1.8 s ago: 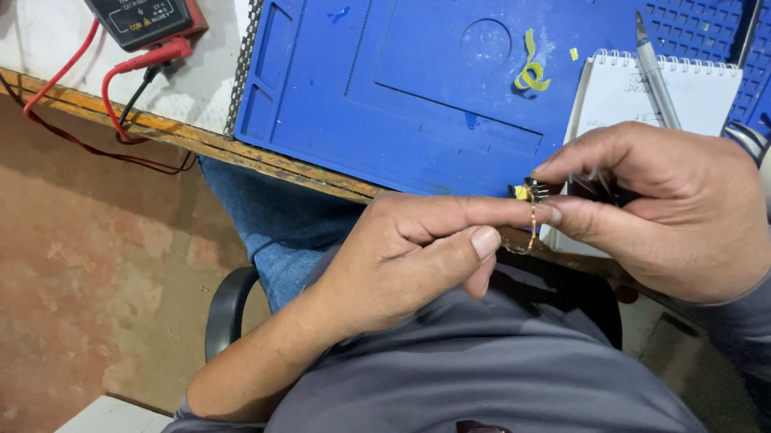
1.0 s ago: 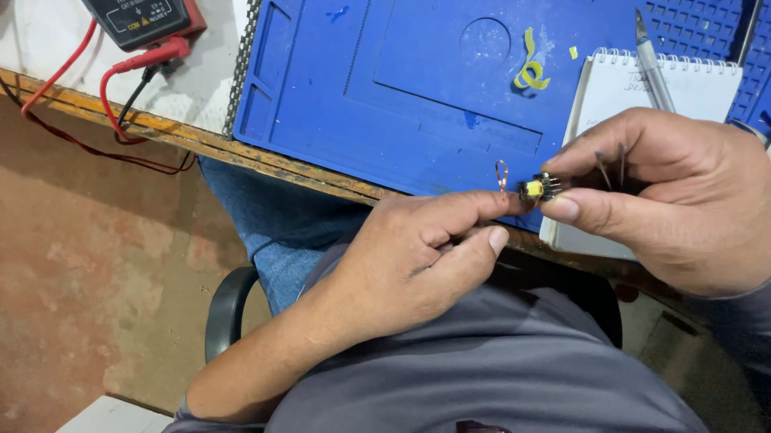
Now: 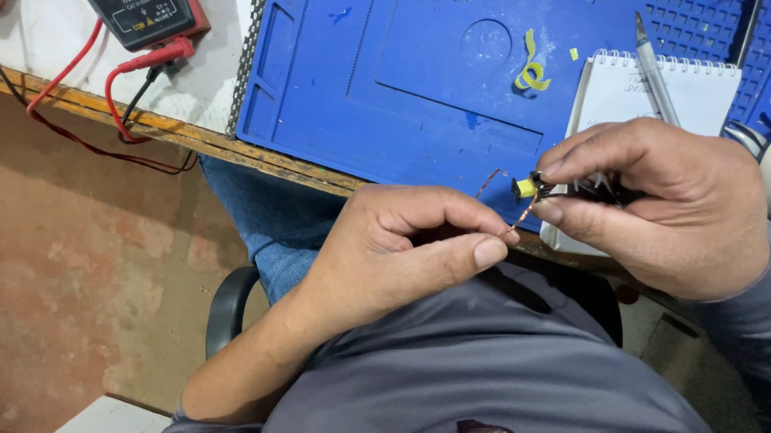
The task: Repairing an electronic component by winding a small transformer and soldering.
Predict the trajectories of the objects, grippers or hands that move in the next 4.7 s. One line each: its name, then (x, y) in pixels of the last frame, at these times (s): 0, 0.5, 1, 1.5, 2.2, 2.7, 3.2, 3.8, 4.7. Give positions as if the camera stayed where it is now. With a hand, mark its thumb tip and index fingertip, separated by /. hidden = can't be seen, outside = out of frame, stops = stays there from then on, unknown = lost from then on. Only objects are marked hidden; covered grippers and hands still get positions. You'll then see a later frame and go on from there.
small yellow-taped transformer with copper wire: (528, 188) (524, 202) (522, 204) (528, 208) (522, 213) (525, 204) (518, 211) (519, 212) (527, 208)
curved metal tweezers: (612, 190) (604, 198) (605, 201) (603, 205) (591, 217) (594, 205) (586, 214) (586, 201) (590, 193)
left hand: (492, 252)/(506, 241) (507, 267)/(509, 259) (499, 246)/(509, 228) (504, 251)/(508, 240) (485, 242)/(493, 231) (491, 243)/(502, 230) (487, 232)/(492, 227) (484, 230)/(488, 219) (493, 241)/(479, 193)
right hand: (551, 216)/(560, 176) (545, 227)/(533, 179) (548, 233)/(540, 193) (543, 233)/(537, 194) (541, 236)/(533, 203) (538, 235)/(536, 192) (541, 235)/(531, 196) (541, 230)/(522, 200) (553, 223)/(525, 194)

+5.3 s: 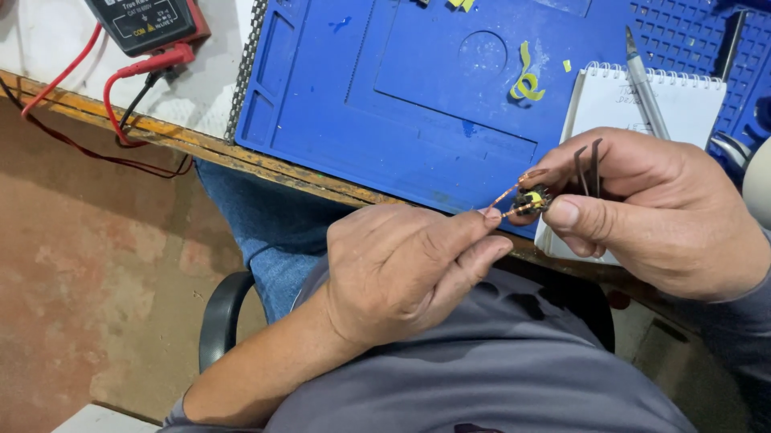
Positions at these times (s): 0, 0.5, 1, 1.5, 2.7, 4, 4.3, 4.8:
small yellow-taped transformer with copper wire: (531, 201) (528, 205) (524, 207) (520, 205) (516, 206) (507, 209) stops
curved metal tweezers: (590, 180) (582, 179) (581, 182) (596, 191) (594, 195) (588, 196) (583, 193) (571, 192)
left hand: (497, 229)/(487, 212) (503, 231)/(500, 203) (498, 223)/(493, 203) (493, 215)/(486, 192) (484, 209)/(496, 180) (501, 227)/(488, 200) (501, 228)/(497, 189) (502, 226)/(492, 196)
right hand: (556, 214)/(532, 187) (552, 213)/(518, 189) (551, 217)/(520, 192) (545, 229)/(531, 195) (540, 227)/(531, 194) (537, 228)/(525, 196) (539, 225)/(525, 197) (537, 222)/(520, 192)

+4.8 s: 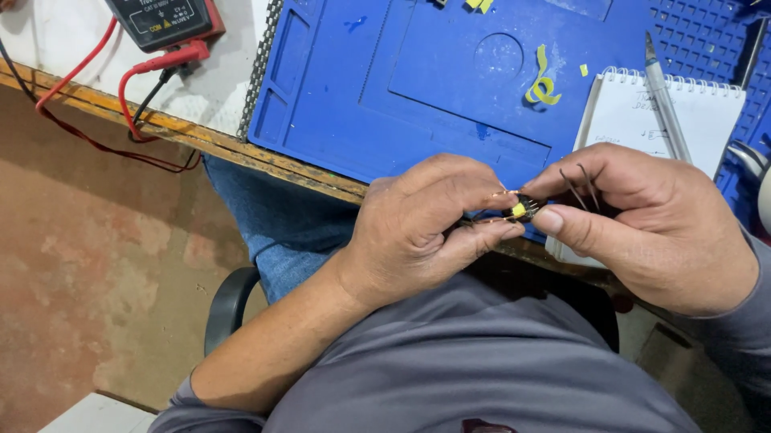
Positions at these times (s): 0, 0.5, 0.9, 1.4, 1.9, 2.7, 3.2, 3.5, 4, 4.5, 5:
small yellow-taped transformer with copper wire: (520, 209) (521, 210) (521, 212) (519, 214) (513, 204) (499, 173) (483, 177) (484, 177) (494, 183) (492, 183) (503, 185)
curved metal tweezers: (587, 196) (583, 195) (594, 199) (597, 203) (638, 158) (639, 158) (639, 158) (639, 158) (634, 149) (696, 95) (729, 79)
left hand: (515, 228)/(507, 198) (515, 229)/(505, 202) (512, 225)/(505, 200) (510, 224)/(503, 197) (506, 219)/(497, 191) (486, 179)/(477, 162) (473, 186)/(466, 164) (472, 189)/(466, 164) (477, 189)/(478, 169) (477, 192)/(479, 165) (485, 196)/(493, 170)
right hand: (548, 225)/(532, 195) (545, 223)/(531, 196) (549, 228)/(537, 199) (549, 230)/(539, 205) (606, 168)/(600, 120) outside outside (763, 184)/(758, 130) (671, 177)/(681, 155) (719, 124)/(729, 109) (698, 231)/(715, 209)

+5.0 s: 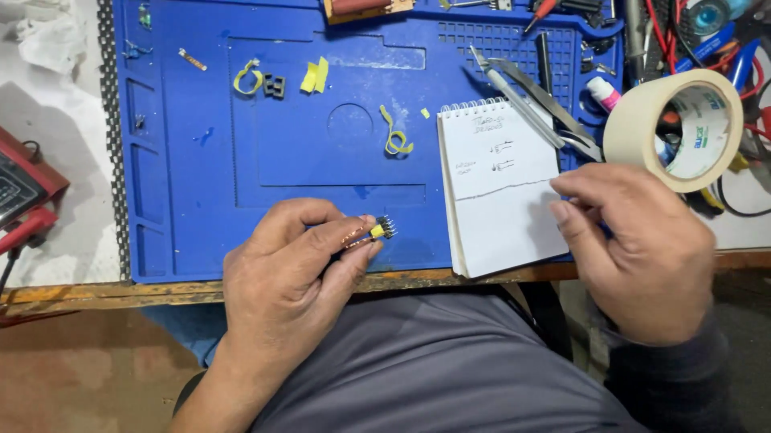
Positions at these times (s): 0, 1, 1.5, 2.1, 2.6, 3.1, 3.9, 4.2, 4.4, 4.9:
small yellow-taped transformer with copper wire: (379, 230) (382, 236) (380, 244) (383, 248) (383, 244) (382, 243) (392, 237) (393, 238) (395, 240) (398, 245)
silver craft knife: (518, 102) (474, 120) (428, 108) stops
white spiral notepad: (506, 188) (484, 207) (470, 203) (459, 204) (459, 204) (468, 203) (442, 225) (441, 223) stops
black pen: (543, 63) (543, 63) (519, 106) (548, 101) (597, 168) (561, 181) (536, 205) (531, 201) stops
left hand: (369, 243)/(364, 221) (378, 252)/(366, 226) (376, 259)/(362, 234) (376, 260)/(363, 237) (378, 255)/(365, 233) (376, 252)/(366, 231) (383, 251)/(371, 231) (384, 250)/(372, 232) (384, 250)/(375, 229) (389, 257)/(381, 239)
right hand: (558, 207)/(563, 185) (534, 171)/(539, 136) (553, 154)/(559, 118) (586, 146)/(583, 105) (629, 196)/(617, 158) (542, 193)/(551, 182) (528, 214)/(517, 215) (528, 213)/(519, 215) (528, 211)/(519, 213) (524, 207)/(517, 211)

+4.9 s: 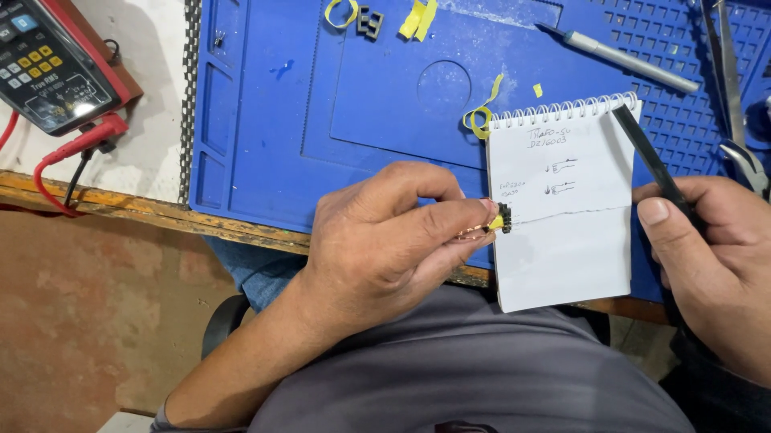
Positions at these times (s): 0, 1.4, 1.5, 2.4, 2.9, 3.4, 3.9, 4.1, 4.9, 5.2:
small yellow-taped transformer with copper wire: (499, 220) (512, 260) (511, 257) (494, 229) (486, 219) (483, 217) (483, 214) (484, 214) (484, 211) (478, 210)
black pen: (676, 201) (682, 197) (697, 195) (735, 261) (688, 241) (680, 242) (683, 240) (689, 241) (691, 244) (709, 256)
left hand: (481, 229)/(484, 209) (487, 260)/(503, 261) (485, 258)/(500, 256) (481, 236)/(482, 221) (468, 232)/(473, 208) (467, 231)/(471, 205) (468, 230)/(472, 200) (472, 227)/(474, 201) (472, 224)/(470, 197) (469, 225)/(465, 195)
right hand: (651, 210)/(638, 212) (660, 207)/(651, 191) (661, 208)/(654, 190) (627, 217)/(658, 194) (633, 214)/(651, 189) (628, 210)/(646, 193) (627, 210)/(646, 193) (630, 214)/(652, 192) (632, 215)/(657, 194) (622, 218)/(641, 199)

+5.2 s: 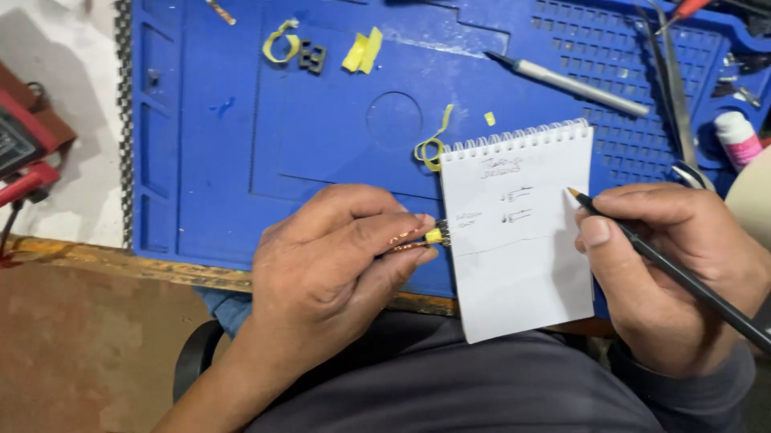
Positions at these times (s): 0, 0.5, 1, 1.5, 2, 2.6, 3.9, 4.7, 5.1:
black pen: (677, 273) (690, 280) (690, 277) (690, 279) (683, 277) (691, 279) (685, 285) stops
right hand: (591, 228)/(610, 208) (586, 221)/(614, 202) (588, 220)/(614, 206) (588, 222)/(613, 208) (577, 211)/(606, 199) (591, 213)/(619, 203) (582, 216)/(609, 208) (592, 222)/(617, 213) (584, 223)/(613, 213)

